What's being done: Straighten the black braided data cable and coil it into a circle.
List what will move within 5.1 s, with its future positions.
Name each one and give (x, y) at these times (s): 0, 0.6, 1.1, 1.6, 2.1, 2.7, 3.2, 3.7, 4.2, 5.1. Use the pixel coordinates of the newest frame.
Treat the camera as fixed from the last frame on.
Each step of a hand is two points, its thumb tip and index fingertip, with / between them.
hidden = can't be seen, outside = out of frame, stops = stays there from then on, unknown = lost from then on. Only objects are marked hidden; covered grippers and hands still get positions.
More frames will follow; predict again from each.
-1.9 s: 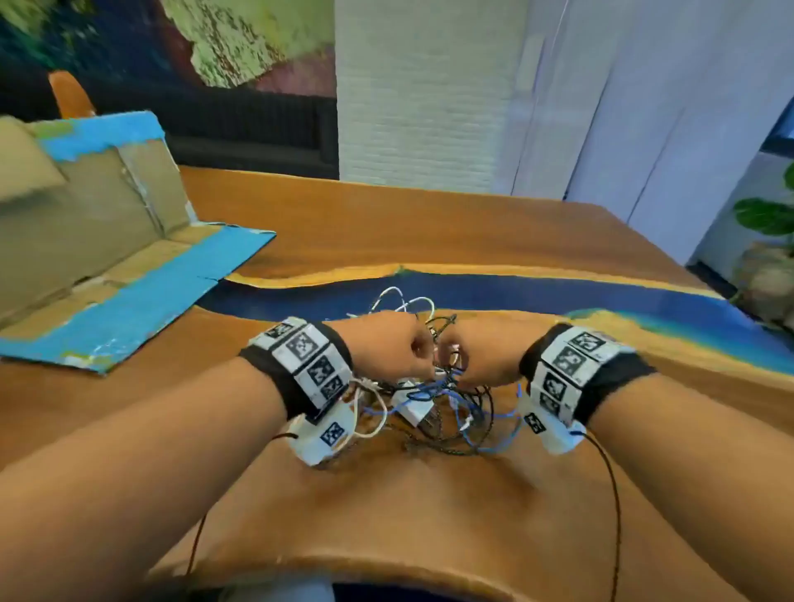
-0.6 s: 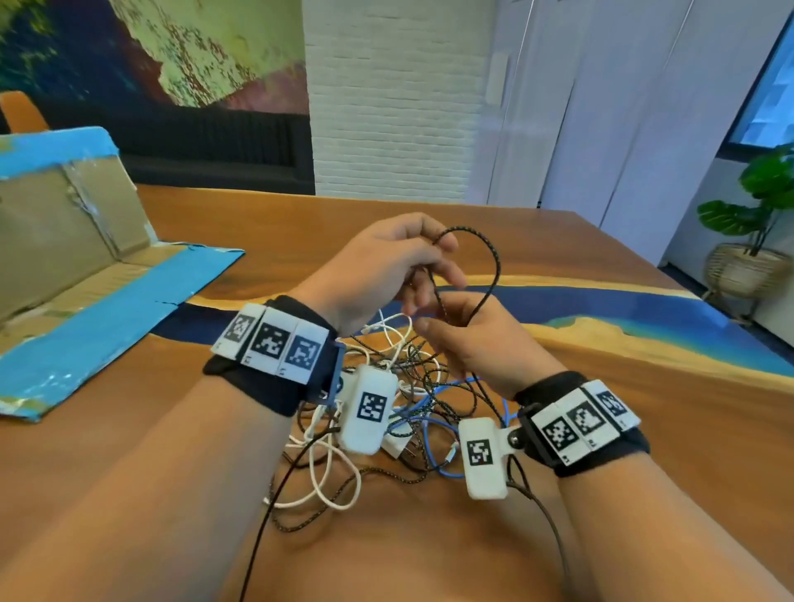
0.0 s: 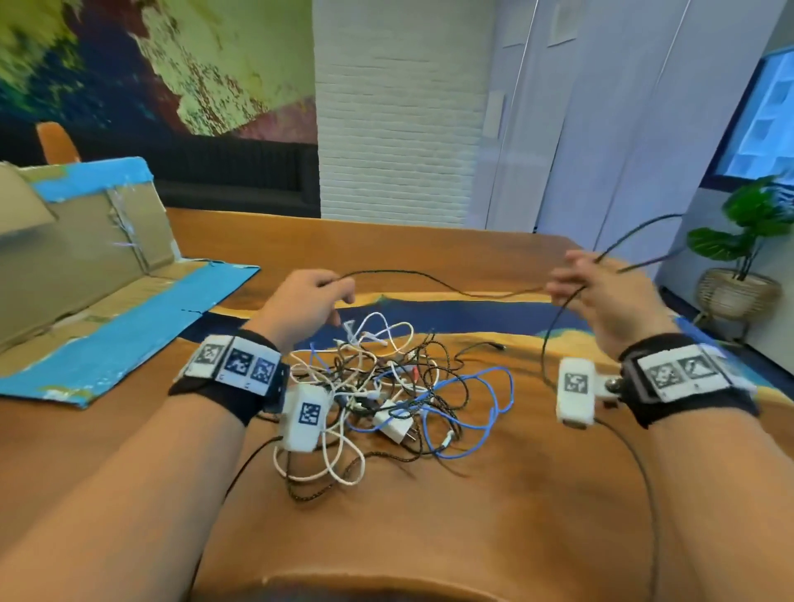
black braided data cable: (465, 292) (440, 335) (428, 309) (439, 278) (428, 228) (447, 298) (442, 260) (427, 262) (429, 302) (426, 239)
left hand: (352, 279)/(351, 307) (420, 345)/(437, 350) (378, 299)/(377, 320) (340, 290)/(354, 274) (302, 216)/(305, 239) (457, 248)/(446, 228) (378, 241)/(379, 268) (420, 258)/(424, 265) (462, 236)/(467, 253) (312, 174)/(323, 201)
right hand: (573, 260)/(562, 259) (443, 318)/(427, 321) (429, 332)/(434, 347) (505, 274)/(493, 287) (555, 252)/(554, 261) (462, 298)/(448, 292) (523, 254)/(519, 271) (472, 254)/(466, 259) (445, 233)/(447, 262) (526, 293)/(517, 292)

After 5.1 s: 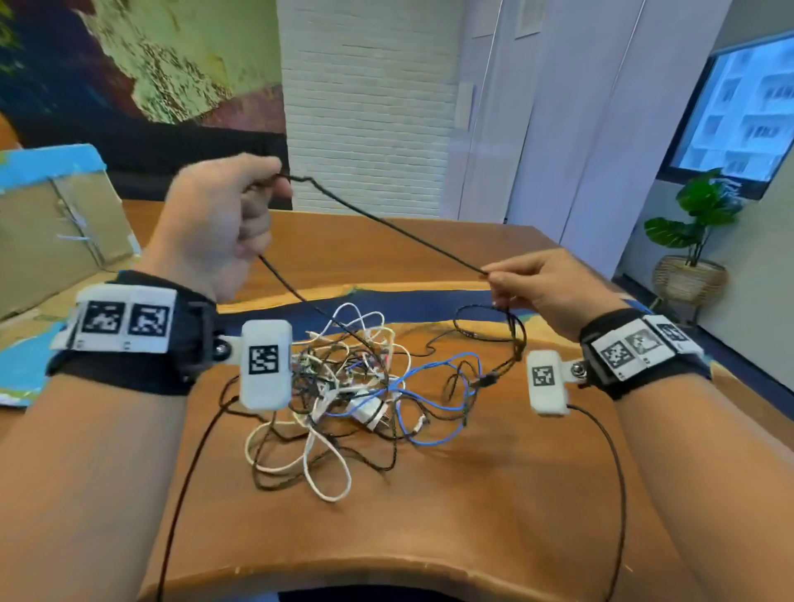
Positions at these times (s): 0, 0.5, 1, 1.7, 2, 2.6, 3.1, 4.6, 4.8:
black braided data cable: (391, 226) (433, 203) (439, 247) (427, 273) (430, 267) (432, 279) (452, 289) (448, 230) (414, 208)
left hand: (272, 160)/(284, 188) (425, 216)/(413, 193) (408, 246)/(383, 265) (429, 285)/(418, 281) (401, 258)/(404, 278) (422, 290)/(416, 287) (411, 291)/(410, 297) (420, 220)/(412, 257) (272, 162)/(290, 187)
right hand: (490, 279)/(481, 277) (483, 138)/(484, 143) (500, 228)/(488, 232) (442, 277)/(444, 287) (455, 274)/(470, 255) (437, 272)/(442, 279) (555, 204)/(471, 251) (456, 245)/(443, 271) (534, 239)/(523, 263)

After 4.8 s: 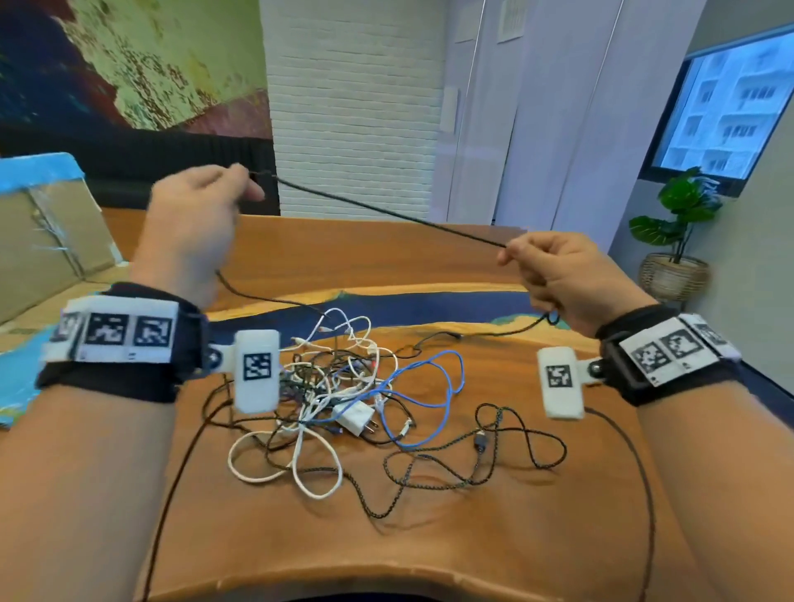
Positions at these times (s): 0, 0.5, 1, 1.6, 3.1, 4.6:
black braided data cable: (391, 213) (393, 273) (433, 262) (422, 234) (431, 196) (404, 175)
tangle of white, blue and black cables: (341, 395) (341, 395) (341, 395) (341, 395) (386, 375) (371, 393)
left hand: (246, 170)/(265, 195) (402, 261)/(409, 196) (441, 284)/(455, 262) (345, 215)/(368, 243) (436, 220)/(436, 220) (350, 175)/(358, 170)
right hand: (511, 242)/(501, 265) (421, 264)/(418, 277) (422, 266)/(424, 268) (498, 233)/(493, 218) (472, 13)/(454, 25) (430, 205)/(414, 233)

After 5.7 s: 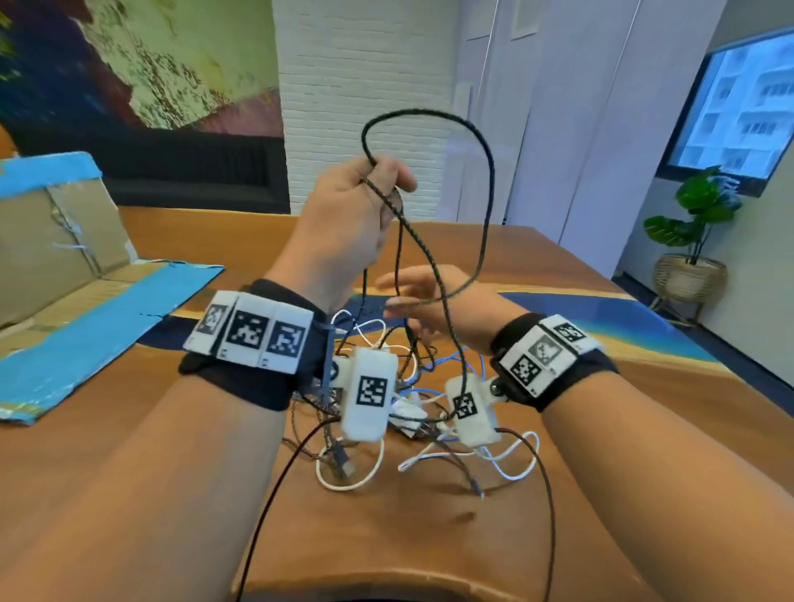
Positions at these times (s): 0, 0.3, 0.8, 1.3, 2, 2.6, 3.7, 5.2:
black braided data cable: (416, 236) (419, 262) (428, 365) (479, 317) (432, 279) (429, 247) (418, 274) (390, 345)
left hand: (388, 163)/(409, 190) (383, 231)/(395, 223) (290, 283)/(318, 262) (450, 259)/(462, 280) (339, 241)/(361, 253) (239, 196)/(262, 210) (430, 319)/(436, 318) (400, 305)/(422, 329)
right hand: (391, 305)/(381, 294) (461, 205)/(448, 215) (645, 227)/(637, 231) (465, 281)/(425, 233) (514, 262)/(506, 276) (655, 273)/(667, 266) (470, 235)/(455, 229) (404, 343)/(402, 355)

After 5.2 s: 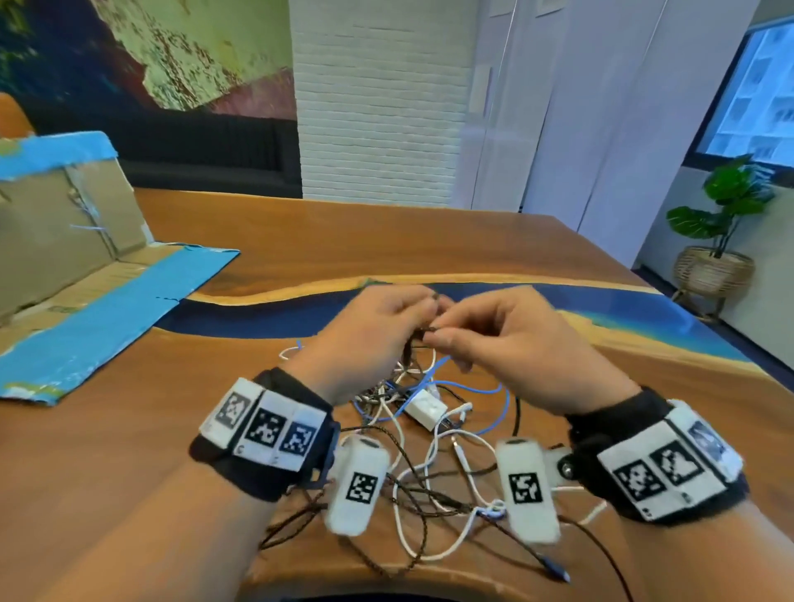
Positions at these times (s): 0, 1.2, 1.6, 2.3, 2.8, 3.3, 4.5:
black braided data cable: (419, 338) (420, 314) (430, 329) (377, 252) (434, 340) (420, 308) (437, 309)
left hand: (430, 296)/(452, 322) (408, 265)/(424, 245) (450, 337)/(449, 335) (325, 202)/(365, 183) (444, 305)/(446, 373) (435, 296)/(445, 314) (423, 270)/(450, 294)
right hand: (435, 337)/(433, 349) (432, 371)/(414, 348) (476, 347)/(462, 312) (479, 368)/(459, 365) (485, 313)/(485, 318) (428, 371)/(413, 379) (485, 317)/(472, 305)

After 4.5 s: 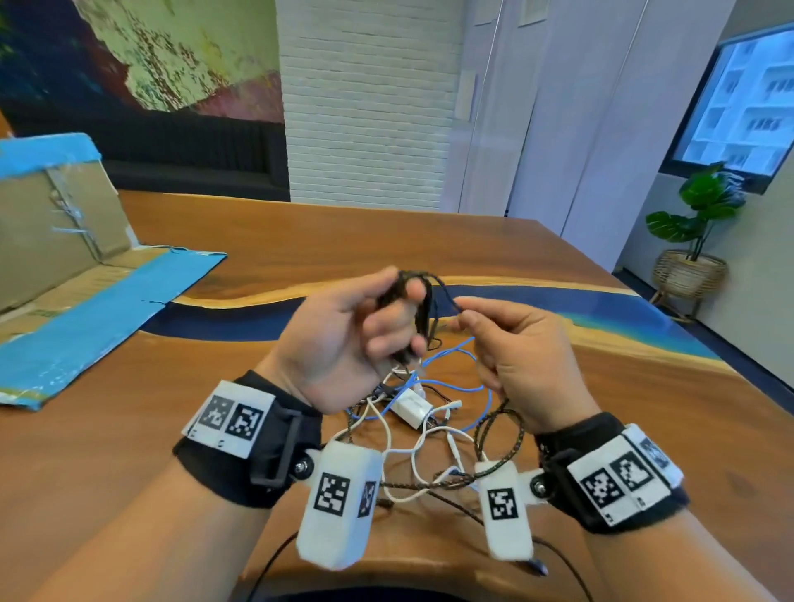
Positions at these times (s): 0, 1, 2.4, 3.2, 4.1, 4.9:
black braided data cable: (419, 310) (366, 276) (394, 318) (368, 294) (395, 319) (325, 270)
left hand: (405, 274)/(430, 296) (361, 263)/(355, 292) (420, 320)/(395, 349) (363, 267)/(339, 310) (422, 328)/(393, 359) (246, 239)/(270, 266)
right hand: (466, 318)/(453, 307) (435, 392)/(421, 336) (413, 348)/(418, 377) (468, 314)/(494, 349) (416, 307)/(419, 332) (578, 309)/(574, 325)

